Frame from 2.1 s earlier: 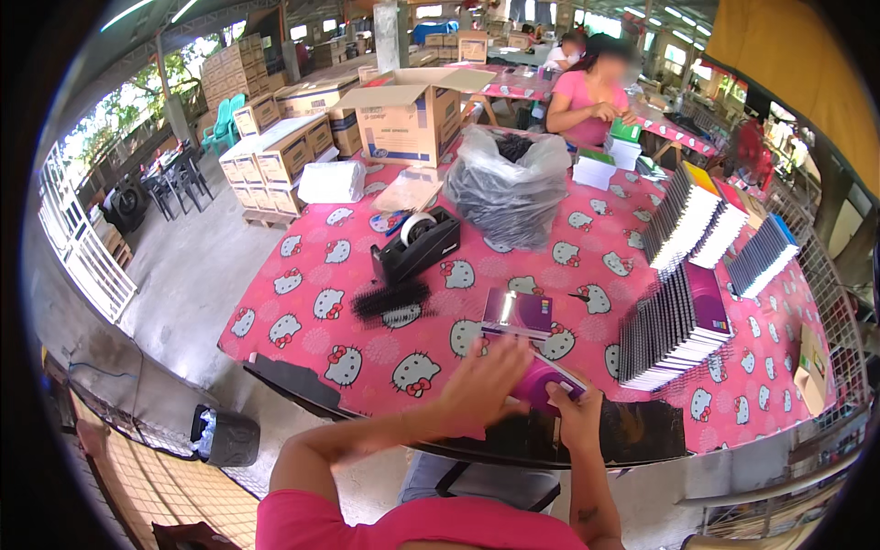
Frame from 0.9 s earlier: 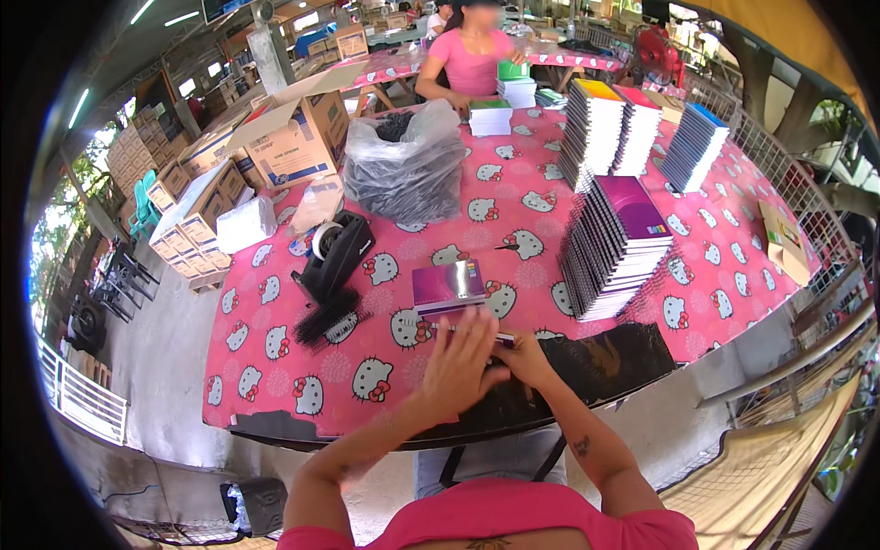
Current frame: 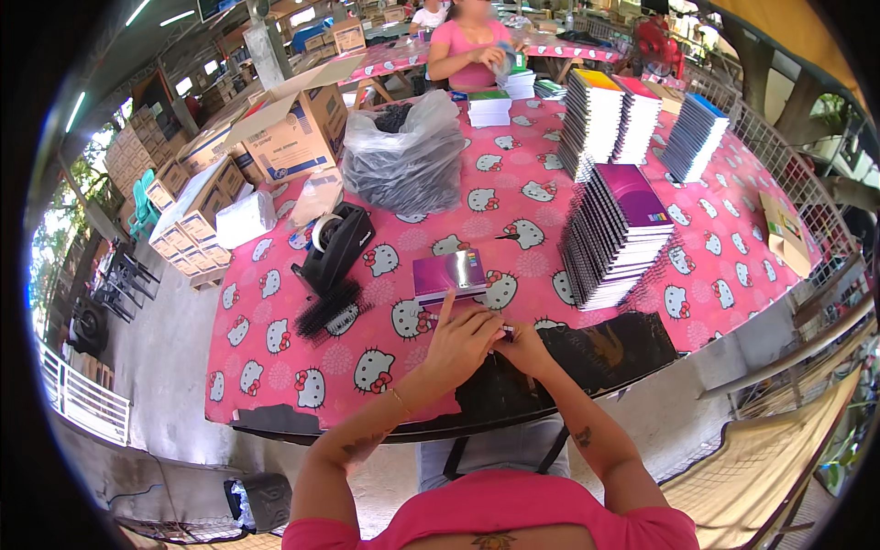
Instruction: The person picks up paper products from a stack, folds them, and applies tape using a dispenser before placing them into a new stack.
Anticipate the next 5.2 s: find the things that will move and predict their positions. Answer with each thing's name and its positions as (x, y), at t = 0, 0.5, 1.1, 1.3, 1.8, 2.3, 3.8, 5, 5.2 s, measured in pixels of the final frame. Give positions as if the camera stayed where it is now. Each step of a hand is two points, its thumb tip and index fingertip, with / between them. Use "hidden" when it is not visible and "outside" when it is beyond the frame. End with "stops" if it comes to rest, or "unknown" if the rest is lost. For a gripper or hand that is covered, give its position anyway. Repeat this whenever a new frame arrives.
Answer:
purple notebook: (478, 334) (480, 331) (482, 342) (502, 292) (677, 144) (635, 190) stops
purple notebook: (448, 272) (448, 272) (448, 272) (448, 272) (448, 272) (448, 272) (484, 337) (470, 337) (479, 335)
left hand: (498, 339)/(500, 315) (501, 336)/(498, 326) (499, 344)/(499, 330) (497, 298)/(500, 286) (682, 123)/(679, 107) (612, 155)/(610, 140) (355, 315)/(346, 300) (412, 332)/(414, 319) (422, 333)/(420, 321)
right hand: (488, 346)/(481, 325) (517, 332)/(513, 326) (516, 327)/(520, 320) (593, 301)/(600, 285) (698, 167)/(695, 135) (651, 193)/(660, 179) (503, 341)/(499, 324) (488, 336)/(481, 321) (494, 341)/(489, 327)

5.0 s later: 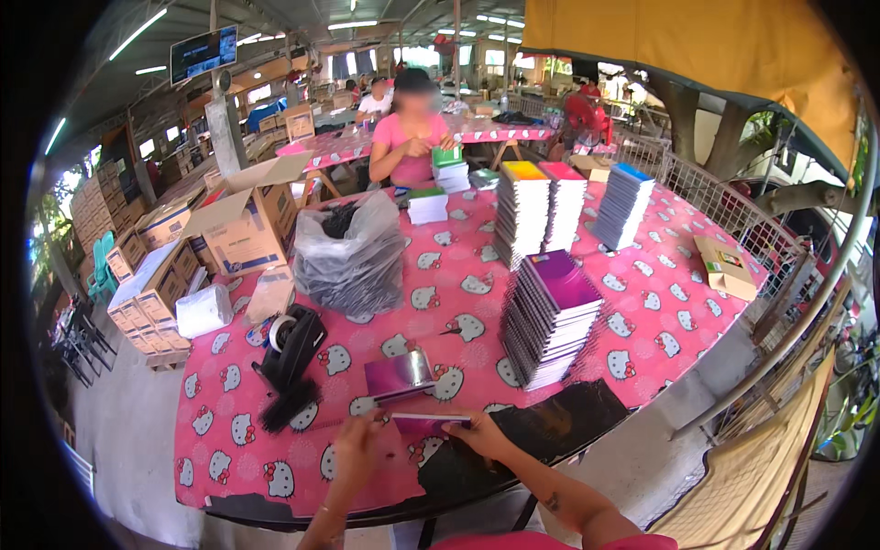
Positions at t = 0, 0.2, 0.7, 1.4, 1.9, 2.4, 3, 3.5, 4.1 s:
purple notebook: (429, 426) (437, 424) (437, 422) (440, 424) (443, 424) (449, 427) (444, 430) (443, 427) (431, 429)
black spiral binding coil: (360, 417) (364, 422) (365, 433) (369, 414) (385, 408) (420, 409) (425, 418) stops
left hand: (374, 425)/(375, 413) (383, 425)/(380, 415) (387, 426)/(386, 421) (401, 421)/(396, 411) (420, 419)/(407, 393) (444, 451)/(417, 405) (455, 433)/(423, 384) (469, 437)/(445, 390) (456, 446)/(453, 424)

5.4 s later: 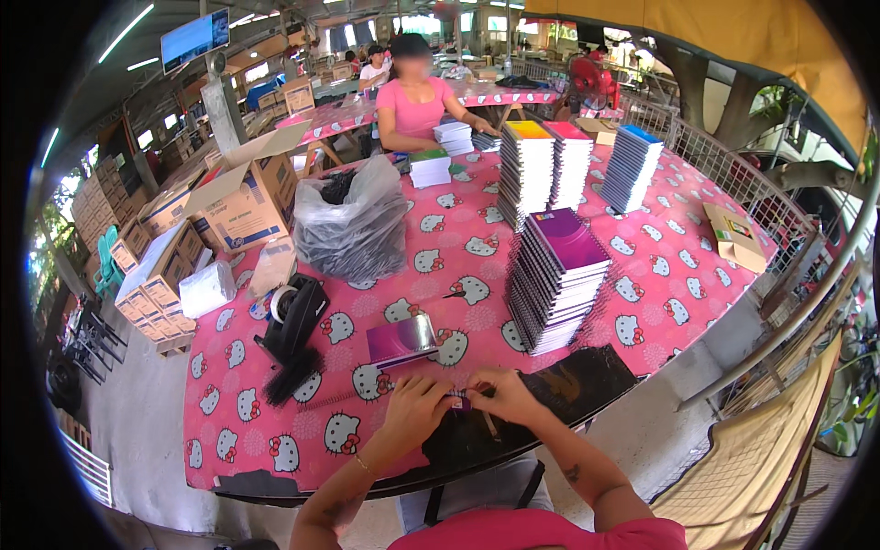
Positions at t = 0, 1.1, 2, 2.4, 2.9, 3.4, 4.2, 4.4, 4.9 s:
purple notebook: (437, 400) (564, 234) stops
purple notebook: (401, 340) (401, 340) (403, 333) (403, 331) (449, 391) (449, 391) (440, 387) (440, 389) (446, 395)
black spiral binding coil: (325, 415) (325, 415) (325, 415) (325, 415) (325, 415) (323, 402) (359, 395) (361, 391) (370, 390)
left hand: (454, 402)/(448, 390) (403, 346)/(406, 331) (399, 355)/(405, 336) (397, 346)/(399, 335) (423, 403)/(420, 377) (340, 403)/(334, 389) (390, 390)/(388, 378) (396, 392)/(392, 376) (413, 396)/(407, 378)
right hand: (469, 397)/(471, 390) (661, 295)/(665, 273) (462, 375)/(456, 355) (467, 374)/(463, 352) (456, 391)/(462, 376) (456, 396)/(451, 383) (449, 393)/(441, 380) (450, 395)/(443, 383) (455, 398)/(448, 388)

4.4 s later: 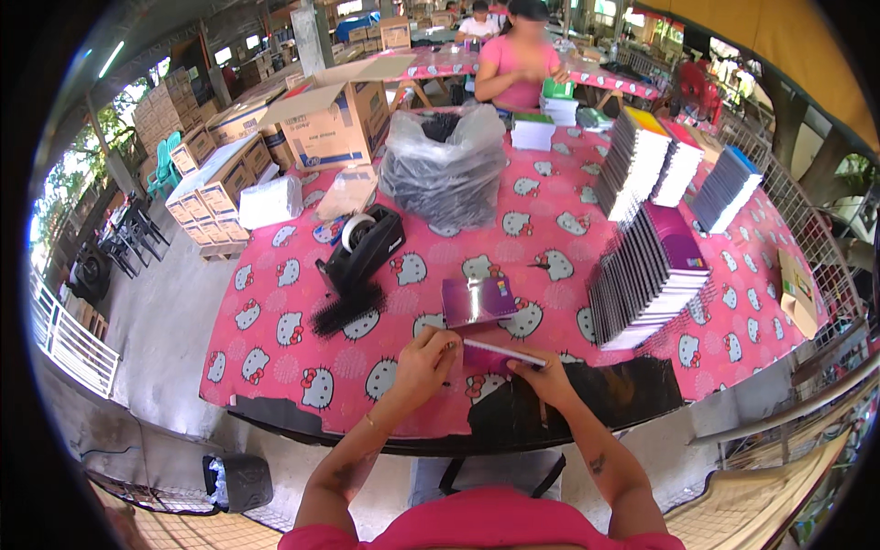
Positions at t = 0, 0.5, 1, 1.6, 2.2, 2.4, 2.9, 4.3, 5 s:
purple notebook: (499, 357) (504, 366) (516, 361) (513, 360) (509, 360) (504, 357) (499, 357) (558, 332) (673, 234)
black spiral binding coil: (428, 344) (438, 344) (480, 332) (508, 347) (506, 349) (510, 350) (507, 352) hidden hidden
left hand: (458, 351)/(459, 334) (474, 360)/(473, 339) (505, 383)/(489, 331) (520, 419)/(507, 363) (530, 394)/(520, 342) (525, 408)/(523, 369) (523, 388)/(526, 362) (550, 346)/(553, 326) (509, 339)/(515, 320)
right hand: (509, 366)/(505, 352) (515, 371)/(510, 359) (517, 368)/(515, 351) (515, 365)/(512, 357) (516, 363)/(510, 344) (514, 361)/(510, 348) (514, 365)/(510, 346) (553, 363)/(570, 332) (676, 235)/(692, 221)

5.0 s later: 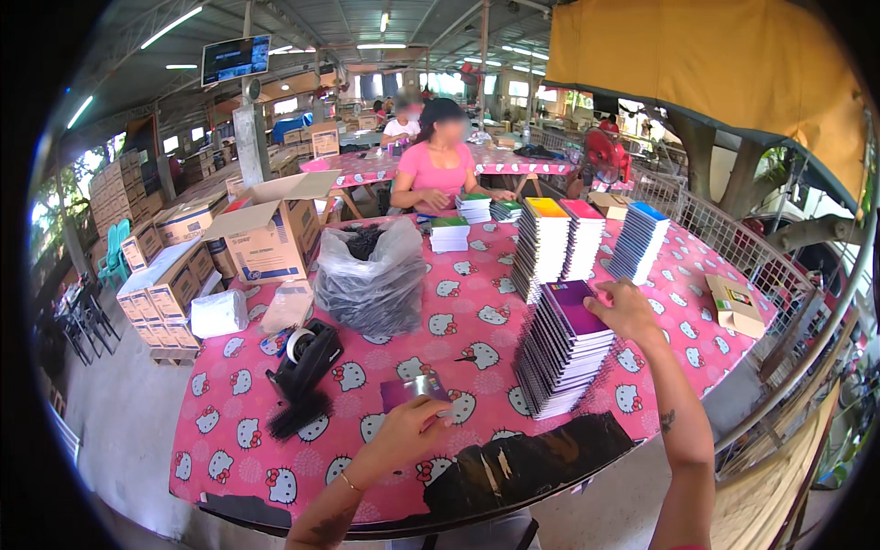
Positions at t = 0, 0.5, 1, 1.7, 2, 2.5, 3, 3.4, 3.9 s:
purple notebook: (414, 395) (419, 386) (452, 452) (447, 446) stops
black spiral binding coil: hidden hidden hidden (320, 410) (376, 438) (380, 436) (382, 433) (391, 431) (416, 424)
left hand: (447, 424)/(450, 408) (418, 414)/(424, 395) (444, 454)/(420, 422) (341, 416)/(338, 403) (404, 445)/(403, 435) (407, 438)/(405, 429) (409, 435)/(407, 429) (422, 439)/(415, 428) (453, 476)/(425, 437)
right hand: (586, 305)/(602, 287) (544, 311)/(559, 274) (463, 454)/(464, 441) (459, 449)/(455, 434) stops

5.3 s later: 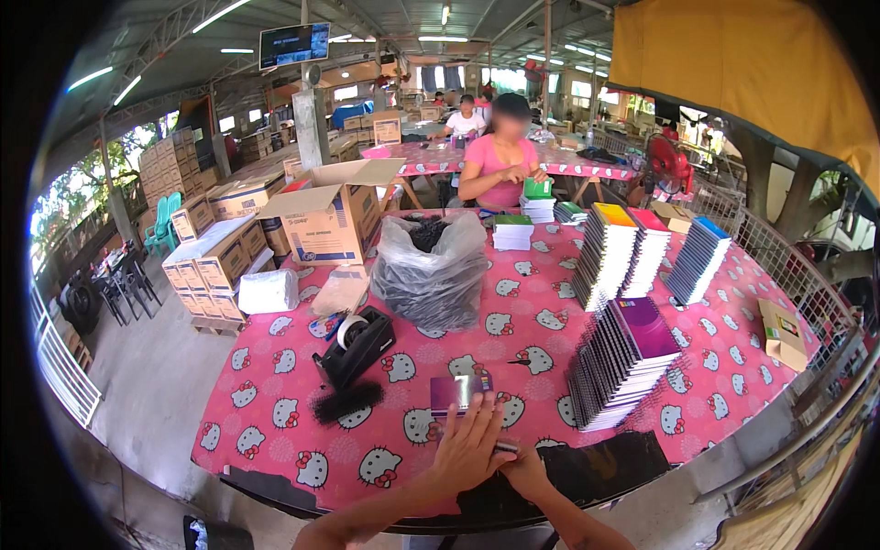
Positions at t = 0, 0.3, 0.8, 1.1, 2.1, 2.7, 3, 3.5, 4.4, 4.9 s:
purple notebook: (488, 448) (490, 454) (493, 452) (492, 452) (492, 453) (489, 457) (483, 466) (557, 333) (642, 322) (642, 322)
purple notebook: (461, 393) (461, 393) (461, 393) (461, 393) (461, 393) (461, 393) (461, 393) (461, 393) (457, 395) (488, 446)
left hand: (516, 476)/(503, 431) (503, 463)/(501, 435) (504, 455)/(507, 440) (503, 452)/(507, 439) (512, 458)/(515, 446) (511, 467)/(513, 453) (511, 469)/(517, 450) (545, 353)/(559, 334) (454, 419)/(455, 404) (463, 448)/(461, 426)
right hand: (494, 456)/(490, 441) (496, 461)/(494, 443) (503, 460)/(503, 442) (509, 458)/(514, 444) (526, 454)/(523, 447) (526, 460)/(523, 457) (520, 450)/(525, 449) (685, 374)/(698, 356) (608, 437)/(611, 421) (497, 448)/(498, 438)

